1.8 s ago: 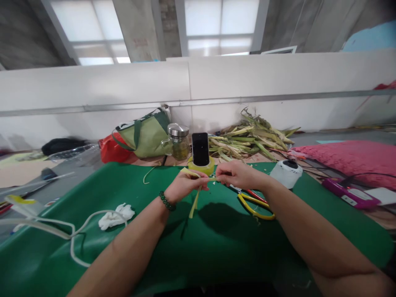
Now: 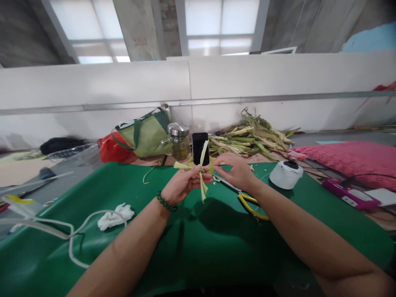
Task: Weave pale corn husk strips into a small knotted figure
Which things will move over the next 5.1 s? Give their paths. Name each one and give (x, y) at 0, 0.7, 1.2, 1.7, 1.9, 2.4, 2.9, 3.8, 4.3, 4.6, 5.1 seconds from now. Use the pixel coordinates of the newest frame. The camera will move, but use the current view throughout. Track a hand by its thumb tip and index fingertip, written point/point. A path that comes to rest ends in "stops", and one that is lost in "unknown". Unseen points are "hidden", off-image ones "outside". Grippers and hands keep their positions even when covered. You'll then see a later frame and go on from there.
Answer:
pale woven corn husk strips: (202, 170) (204, 186) (207, 191) (210, 185) (206, 175) (201, 171) (203, 177) (200, 173) (198, 173) (198, 174) (205, 174)
left hand: (204, 165)/(210, 171) (214, 186)/(210, 194) unknown
right hand: (212, 167)/(214, 170) (205, 182)/(209, 186) (203, 189)/(208, 195) (205, 176)/(210, 184) (211, 164)/(217, 174) (207, 175)/(213, 181) (217, 171)/(217, 177) (213, 178)/(218, 187) (216, 179)/(221, 187) (217, 179)/(222, 187) (208, 184)/(214, 190)

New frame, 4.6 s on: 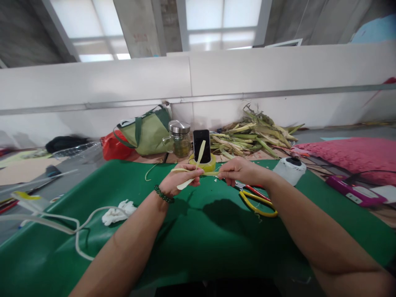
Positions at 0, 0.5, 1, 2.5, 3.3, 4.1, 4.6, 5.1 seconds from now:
pale woven corn husk strips: (199, 171) (205, 171) (203, 174) (200, 172) (207, 187) (209, 193) (209, 182) (212, 187)
left hand: (208, 170)/(203, 174) (212, 168)/(210, 177) (212, 176)/(205, 180) (211, 170)/(202, 178) (219, 191)/(215, 196) unknown
right hand: (218, 176)/(223, 184) (209, 181)/(215, 187) (210, 181)/(219, 187) (207, 182)/(218, 191) (209, 178)/(208, 184) (203, 182)/(204, 190) (207, 180)/(211, 179) (206, 176)/(210, 182)

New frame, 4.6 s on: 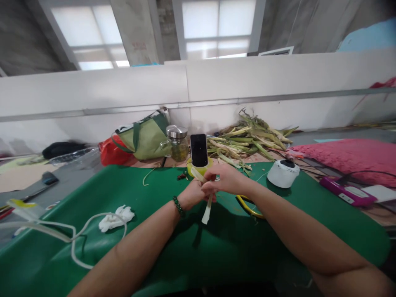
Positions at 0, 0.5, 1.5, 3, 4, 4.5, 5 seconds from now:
pale woven corn husk strips: (207, 186) (210, 190) (203, 175) (201, 173) (204, 179) (210, 179) (210, 179)
left hand: (223, 190)/(215, 192) (221, 190)/(217, 195) (211, 176)/(209, 176) (204, 171)/(204, 171) (207, 179)/(208, 179) (213, 182)/(207, 176) (212, 184)/(211, 177)
right hand: (204, 183)/(208, 182) (203, 180)/(207, 185) (206, 171)/(212, 173) (209, 175)/(205, 171) (205, 178)/(208, 178) (210, 170)/(210, 167) (212, 170)/(211, 164)

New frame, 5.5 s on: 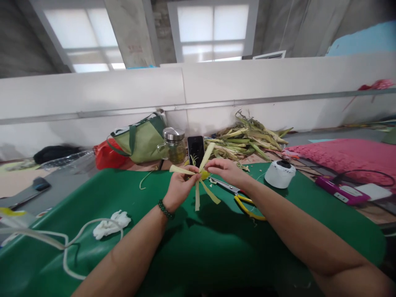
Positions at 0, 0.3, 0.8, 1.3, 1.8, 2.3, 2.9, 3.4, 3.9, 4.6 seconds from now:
pale woven corn husk strips: (200, 173) (198, 173) (197, 179) (199, 180) (191, 178) (193, 181) (194, 180) (201, 181) (201, 183) (205, 182)
left hand: (205, 174)/(200, 175) (205, 174)/(200, 174) (204, 184)/(201, 186) (207, 186)/(203, 190) (203, 182)/(198, 185) (204, 189)/(201, 191) (207, 187)/(202, 189) (205, 187)/(203, 193) (210, 189)/(207, 193) (211, 192)/(208, 197)
right hand: (205, 170)/(205, 172) (201, 181)/(205, 188) (207, 182)/(212, 188) (207, 182)/(210, 186) (200, 178)/(201, 179) (199, 185)/(205, 190) (194, 183)/(192, 182) (198, 179)/(202, 181) (198, 183)/(203, 189) (202, 178)/(207, 181)

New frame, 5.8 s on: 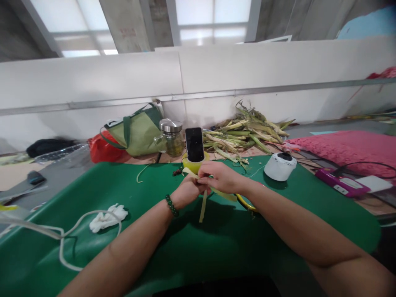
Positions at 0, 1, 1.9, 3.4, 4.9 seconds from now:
pale woven corn husk strips: (203, 183) (199, 169) (201, 172) (200, 170) (201, 175)
left hand: (210, 187)/(209, 193) (207, 171)/(204, 171) (209, 174)/(207, 178) (207, 172)/(204, 173) (204, 179)/(204, 183)
right hand: (198, 179)/(203, 183) (198, 162)/(200, 171) (203, 165)/(204, 162) (203, 159)/(208, 166) (209, 174)/(213, 179)

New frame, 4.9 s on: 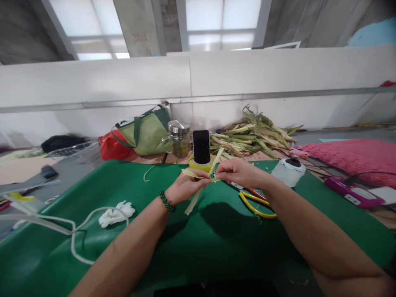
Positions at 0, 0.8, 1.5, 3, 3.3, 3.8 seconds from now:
pale woven corn husk strips: (208, 177) (204, 169) (208, 162) (206, 172) (203, 171) (197, 165)
left hand: (211, 181)/(211, 184) (207, 168)/(208, 169) (205, 177)/(211, 161) (215, 171)/(213, 178) (213, 170)/(211, 176) (199, 160)/(203, 163)
right hand: (216, 176)/(220, 181) (219, 157)/(222, 163) (209, 161)/(210, 166) (211, 168)/(217, 180) (208, 172)/(206, 178) (201, 175)/(206, 174)

